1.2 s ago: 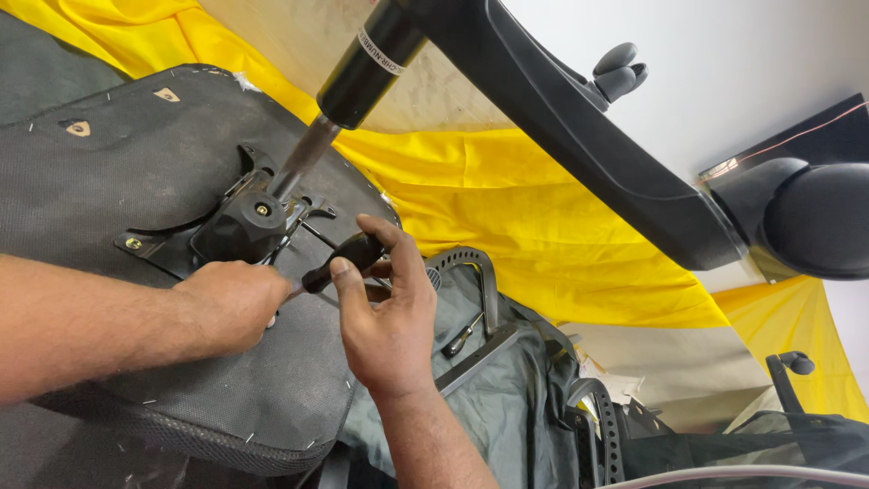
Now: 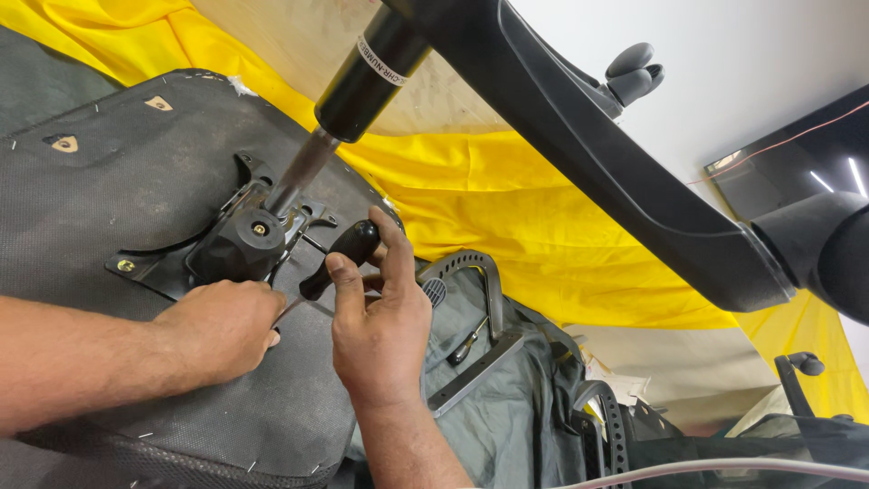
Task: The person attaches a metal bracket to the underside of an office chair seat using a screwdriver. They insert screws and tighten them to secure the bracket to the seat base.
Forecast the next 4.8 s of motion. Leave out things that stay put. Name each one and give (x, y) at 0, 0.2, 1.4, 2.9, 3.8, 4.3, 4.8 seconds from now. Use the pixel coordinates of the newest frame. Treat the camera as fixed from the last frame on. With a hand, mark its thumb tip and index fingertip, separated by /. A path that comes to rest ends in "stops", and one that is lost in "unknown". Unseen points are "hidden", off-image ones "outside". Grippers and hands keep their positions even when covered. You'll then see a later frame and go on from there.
left hand: (274, 340)/(266, 324) (273, 340)/(262, 325) (266, 339)/(262, 328) (257, 338)/(263, 328) (265, 343)/(265, 331) (263, 339)/(262, 330) (270, 341)/(265, 329)
right hand: (334, 261)/(376, 212) (342, 264)/(386, 223) (324, 269)/(370, 223) (340, 270)/(372, 214) (332, 268)/(377, 229) (338, 266)/(387, 246) (325, 263)/(370, 242)

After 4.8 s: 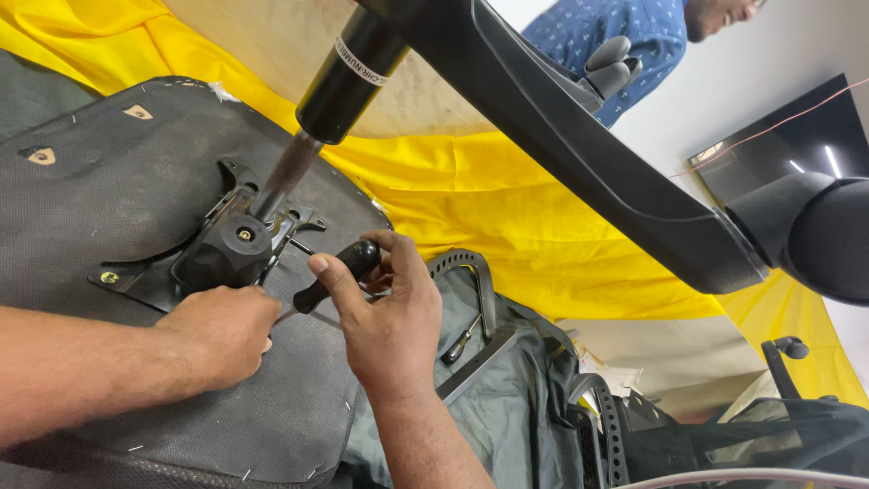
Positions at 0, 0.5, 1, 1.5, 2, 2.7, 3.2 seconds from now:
right hand: (317, 263)/(361, 241) (331, 267)/(372, 242) (323, 271)/(340, 218) (332, 266)/(353, 207) (336, 264)/(359, 215) (333, 266)/(363, 236) (317, 264)/(354, 237)

